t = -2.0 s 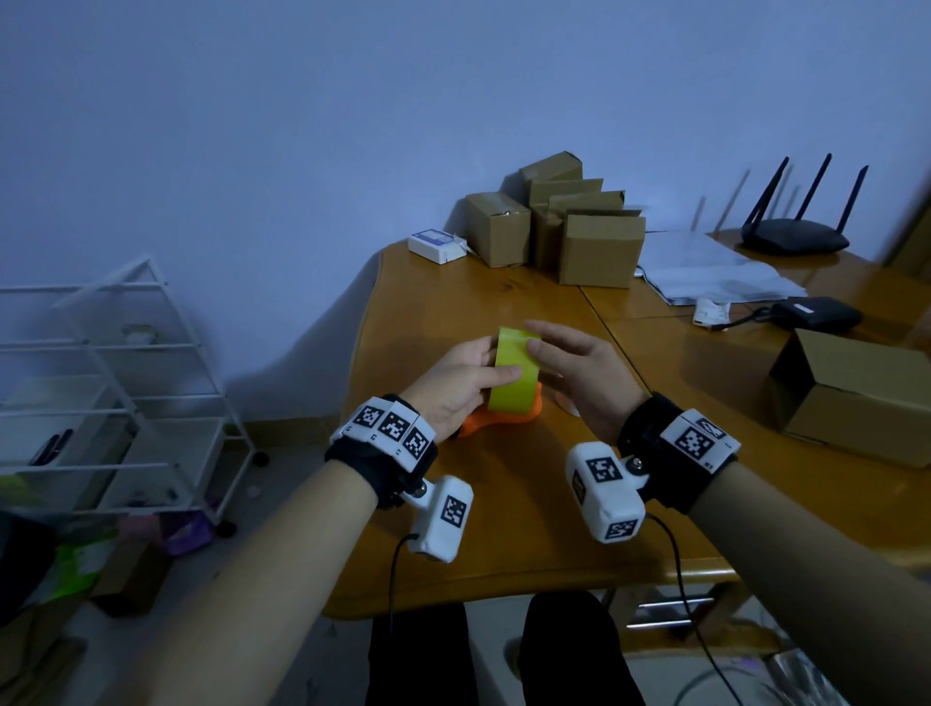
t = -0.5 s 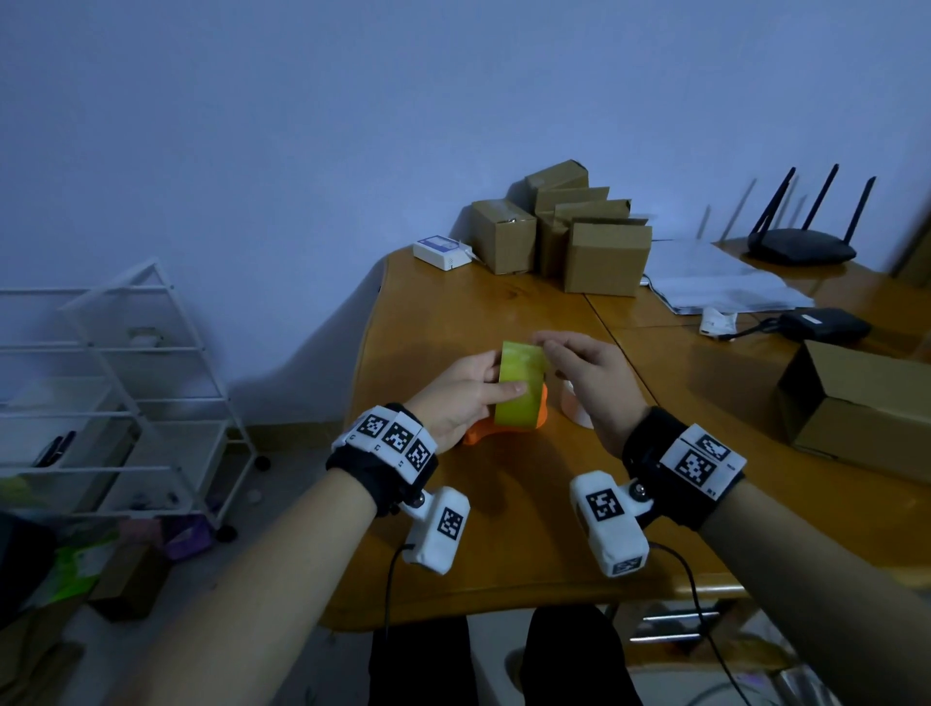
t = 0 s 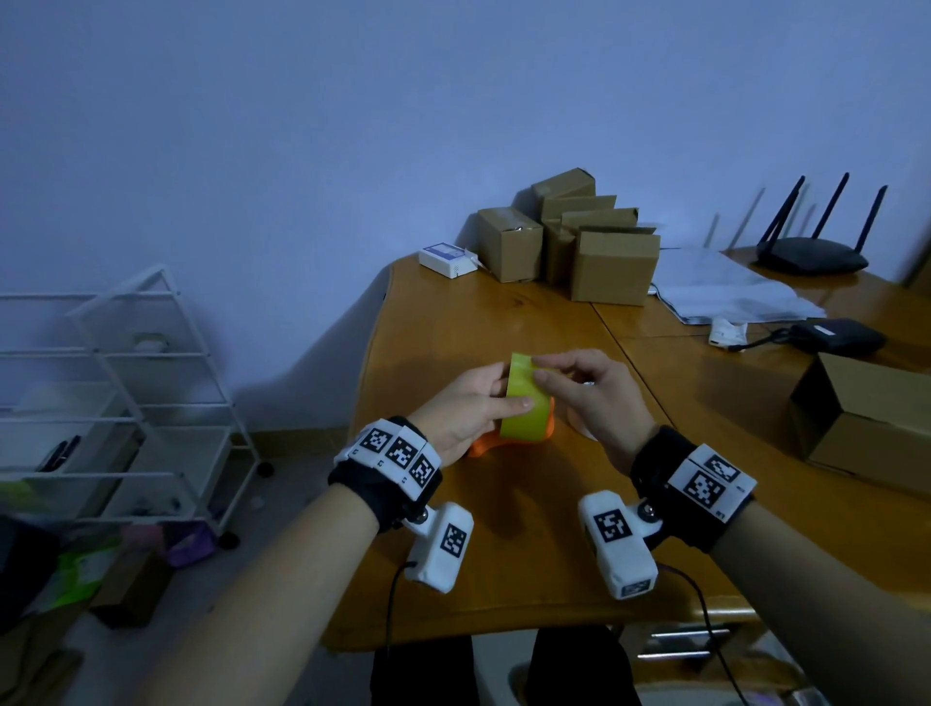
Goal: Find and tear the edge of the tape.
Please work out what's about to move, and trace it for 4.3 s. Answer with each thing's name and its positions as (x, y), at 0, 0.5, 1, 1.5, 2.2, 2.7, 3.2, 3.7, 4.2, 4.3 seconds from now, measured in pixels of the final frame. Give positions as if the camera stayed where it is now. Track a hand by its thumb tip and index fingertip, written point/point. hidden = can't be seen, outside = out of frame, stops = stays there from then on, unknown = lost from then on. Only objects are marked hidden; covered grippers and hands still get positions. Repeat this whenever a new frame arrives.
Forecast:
yellow tape roll: (527, 400) (524, 398) (527, 405) (531, 413) (533, 412) (530, 409) (536, 421) (533, 443) (526, 441) (525, 440)
left hand: (534, 401)/(540, 371) (528, 398)/(535, 370) (536, 403)/(541, 371) (536, 412)/(541, 378) (539, 412)/(545, 378) (538, 407)/(547, 375) (552, 385)/(530, 357) (545, 405)/(557, 392) (533, 385)/(544, 398) (536, 385)/(545, 397)
right hand: (535, 370)/(536, 362) (531, 361)/(527, 369) (514, 372)/(511, 361) (523, 361)/(526, 371) (523, 381)/(517, 362) (530, 373)/(528, 372) (545, 350)/(542, 352) (548, 355)/(530, 375) (563, 382)/(551, 390) (558, 395)/(550, 399)

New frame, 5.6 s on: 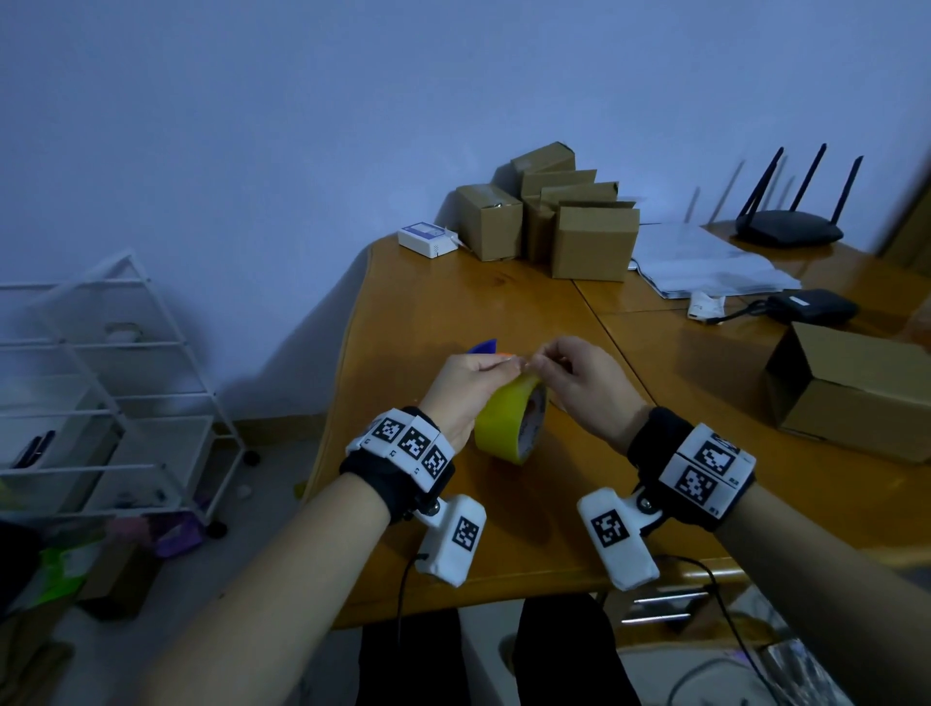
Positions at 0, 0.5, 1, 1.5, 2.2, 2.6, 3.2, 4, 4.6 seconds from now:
yellow tape roll: (511, 419) (514, 419) (515, 418) (521, 401) (539, 397) (527, 405) (536, 396) (546, 390) (548, 399)
left hand: (518, 362)/(518, 362) (528, 384)/(533, 373) (534, 369)/(532, 366) (528, 342)/(522, 348) (534, 324)/(538, 329) (512, 326)/(515, 327) (518, 328)/(521, 328) (518, 313)/(525, 311) (507, 314)/(514, 317)
right hand: (531, 355)/(534, 370) (529, 356)/(531, 369) (545, 346)/(548, 365) (508, 381)/(512, 408) (530, 366)/(530, 387) (519, 388)/(525, 384) (529, 384)/(535, 384) (530, 361)/(538, 383) (537, 374)/(534, 382)

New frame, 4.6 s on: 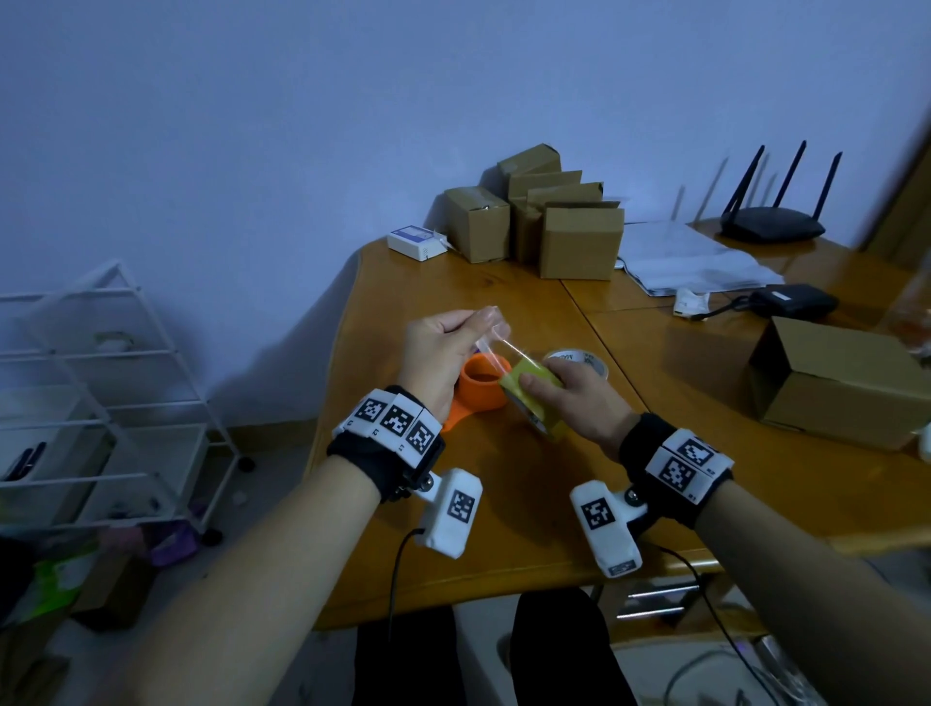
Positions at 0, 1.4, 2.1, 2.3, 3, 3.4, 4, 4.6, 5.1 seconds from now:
yellow tape roll: (534, 397) (506, 387) (516, 393) (512, 399) (512, 396) stops
left hand: (491, 315)/(498, 318) (487, 337)/(492, 345) (507, 363)/(501, 351) (496, 373)/(496, 362) (495, 363)/(492, 355) (500, 363)/(498, 354) (494, 363)/(496, 358) (499, 358)/(502, 353) (495, 355)/(499, 355)
right hand: (523, 373)/(520, 381) (516, 386)/(504, 384) (520, 392)/(511, 391) (518, 399)/(507, 395) (513, 390)/(506, 389) stops

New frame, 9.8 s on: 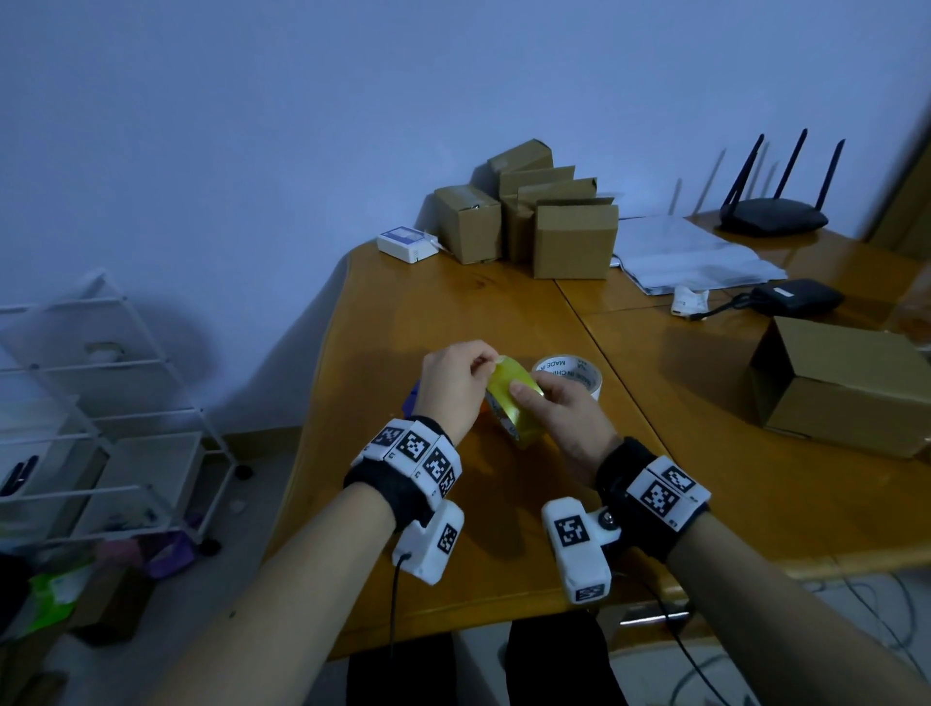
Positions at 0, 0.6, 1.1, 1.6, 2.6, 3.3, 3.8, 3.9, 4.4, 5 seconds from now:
yellow tape roll: (515, 400) (517, 403) (547, 401) (497, 389) (478, 405) (477, 405) (472, 399) (474, 399) (479, 408) (465, 409)
left hand: (490, 356)/(498, 360) (486, 359)/(495, 356) (468, 329)/(475, 314) (504, 359)/(506, 380) (491, 381)/(482, 400) (490, 383)/(481, 403) (485, 370)/(480, 390) (490, 372)/(482, 393) (491, 384)/(488, 402) (476, 384)/(465, 402)
right hand: (509, 381)/(499, 386) (513, 378)/(505, 388) (560, 351)/(570, 387) (539, 330)/(530, 337) (512, 386)/(517, 393) (513, 386)/(514, 397) (506, 380)/(511, 368) (500, 385)/(511, 369) (507, 399)/(496, 387) (488, 398)/(482, 386)

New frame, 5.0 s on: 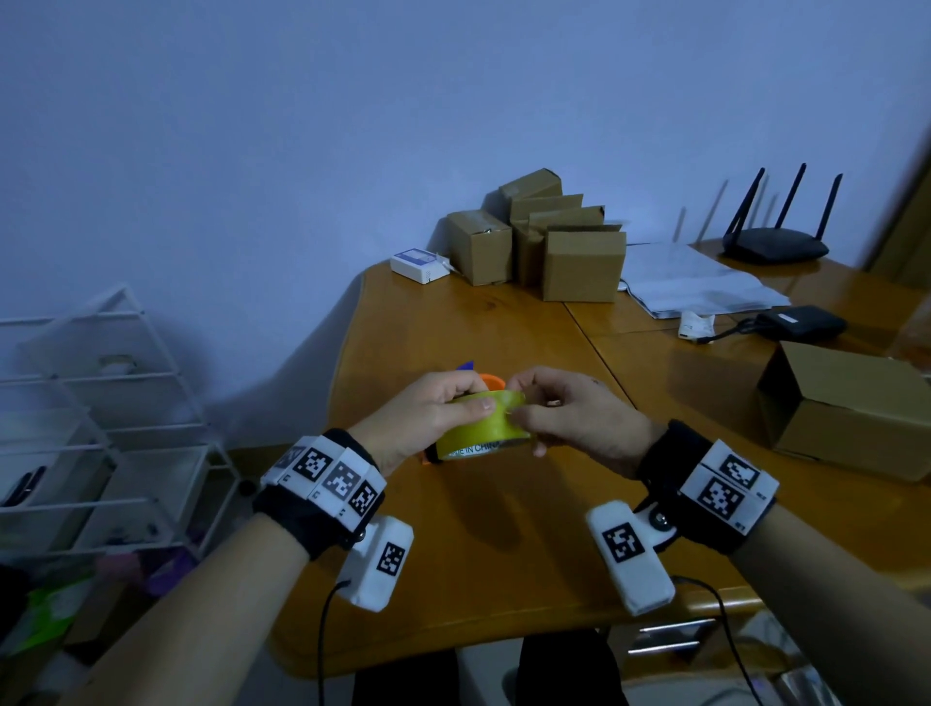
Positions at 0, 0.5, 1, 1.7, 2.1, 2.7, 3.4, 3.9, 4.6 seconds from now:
left hand: (496, 399)/(483, 417) (500, 400)/(500, 419) (496, 403)/(498, 420) (495, 401)/(492, 421) (495, 406)/(488, 424) (491, 401)/(483, 421) (480, 409)/(477, 427) (483, 418)/(479, 431) (488, 413)/(484, 431)
right hand: (507, 414)/(501, 402) (496, 424)/(502, 424) (510, 414)/(506, 439) (508, 426)/(501, 409) (511, 444)/(500, 422) (508, 430)/(494, 416) (504, 450)/(487, 422) (504, 464)/(490, 429) (526, 468)/(485, 430)

